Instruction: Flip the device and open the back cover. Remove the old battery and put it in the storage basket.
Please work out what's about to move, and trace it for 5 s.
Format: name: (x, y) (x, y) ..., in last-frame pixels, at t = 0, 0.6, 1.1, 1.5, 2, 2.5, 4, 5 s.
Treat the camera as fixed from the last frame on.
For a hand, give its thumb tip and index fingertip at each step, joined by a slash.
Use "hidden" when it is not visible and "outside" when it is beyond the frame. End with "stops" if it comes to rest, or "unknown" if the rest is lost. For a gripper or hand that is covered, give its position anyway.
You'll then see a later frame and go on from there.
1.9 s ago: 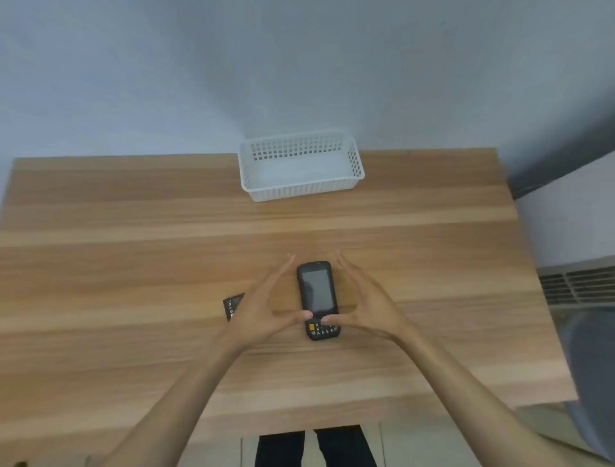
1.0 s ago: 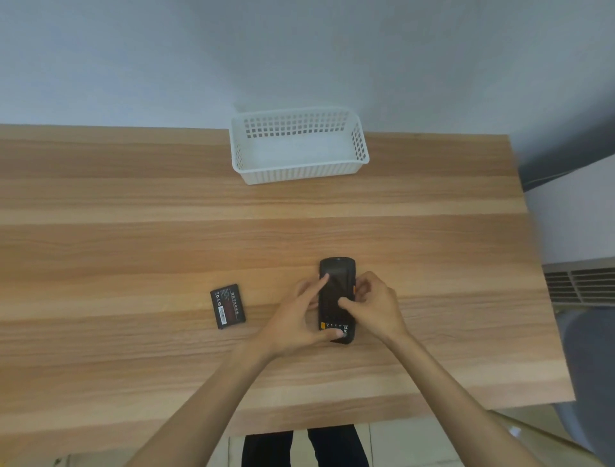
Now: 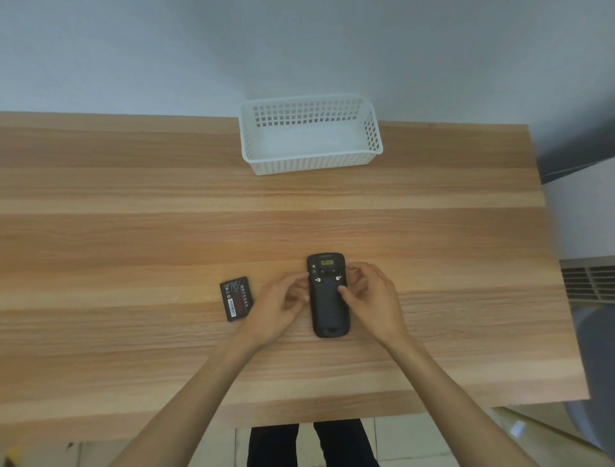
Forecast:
black back cover: (330, 306) (330, 305) (330, 305) (330, 305) (329, 305) (328, 303) (429, 300) (429, 300)
left hand: (303, 297)/(310, 273) (315, 278)/(310, 253) (318, 274)/(310, 255) (317, 274)/(311, 254) (308, 275)/(311, 254) (294, 277)/(308, 255) (299, 290)/(310, 259) (322, 325)/(308, 271)
right hand: (341, 287)/(344, 267) (341, 277)/(339, 249) (340, 275)/(339, 250) (339, 275)/(339, 252) (330, 299)/(330, 278) (317, 302)/(331, 276) (390, 309)/(382, 293) (342, 325)/(343, 282)

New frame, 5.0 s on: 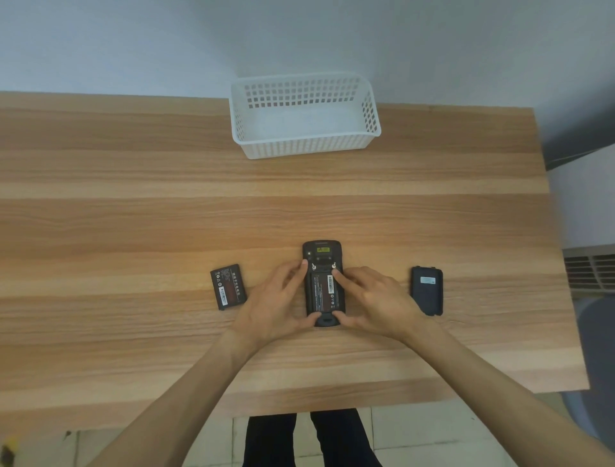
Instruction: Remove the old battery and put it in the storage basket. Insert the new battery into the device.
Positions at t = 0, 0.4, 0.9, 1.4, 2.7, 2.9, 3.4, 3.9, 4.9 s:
black labeled battery: (325, 292) (325, 287) (335, 154) (296, 107) (307, 129) stops
black labeled battery: (229, 287) (229, 287) (229, 287) (229, 287) (230, 286) (249, 292) (327, 312) (330, 309) (332, 308)
left hand: (317, 314)/(303, 258) (319, 294)/(305, 264) (305, 272)/(305, 261) (299, 269)/(301, 257) (235, 307)/(223, 269) (256, 312)/(251, 278) (322, 314)/(332, 307) (330, 335)/(317, 283) (332, 334)/(319, 286)
right hand: (338, 313)/(340, 270) (335, 298)/(335, 270) (339, 162)/(337, 164) (296, 106)/(310, 115) (363, 256)/(353, 238) (353, 285)/(342, 261) (333, 316)/(327, 298) (336, 306)/(338, 284) (333, 330)/(334, 279)

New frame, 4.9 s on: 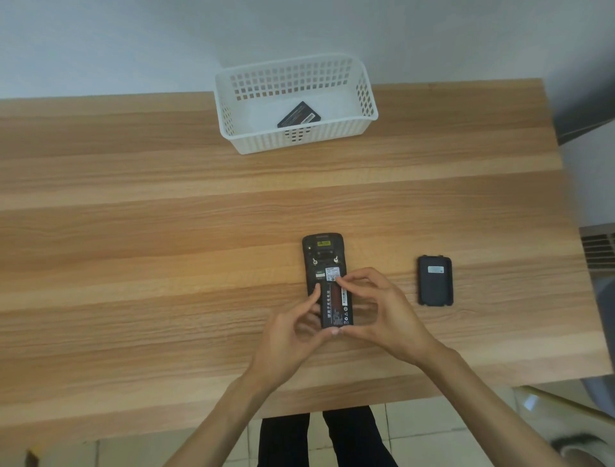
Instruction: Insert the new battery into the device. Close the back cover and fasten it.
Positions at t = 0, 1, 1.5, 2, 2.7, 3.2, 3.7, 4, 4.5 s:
black back cover: (435, 280) (435, 280) (435, 280) (435, 280) (436, 280) (377, 269) (331, 288) (328, 284) (330, 292)
black labeled battery: (335, 304) (329, 288) (328, 288) (327, 287) (329, 286) (329, 286) hidden hidden hidden
left hand: (337, 332)/(321, 282) (325, 310)/(318, 281) (322, 311)/(318, 285) (321, 302)/(314, 277) (322, 302)/(312, 278) (306, 279)/(318, 286) (318, 291)/(315, 271) (319, 288)/(312, 270) (322, 292)/(318, 284)
right hand: (337, 328)/(337, 274) (335, 314)/(339, 285) (335, 313)/(337, 290) (337, 302)/(333, 294) (423, 286)/(458, 267) (381, 276)/(380, 261) (367, 280)/(347, 255) (337, 281)/(338, 253) (340, 290)/(340, 268)

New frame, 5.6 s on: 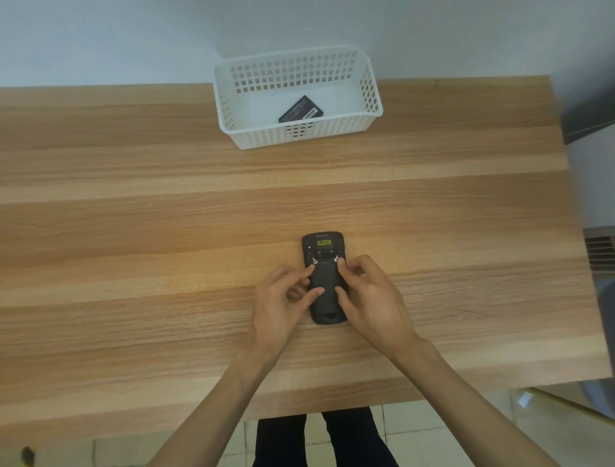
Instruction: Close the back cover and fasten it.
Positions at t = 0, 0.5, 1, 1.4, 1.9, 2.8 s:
left hand: (322, 292)/(315, 267) (316, 275)/(313, 276) stops
right hand: (340, 288)/(341, 259) (339, 274)/(338, 267) stops

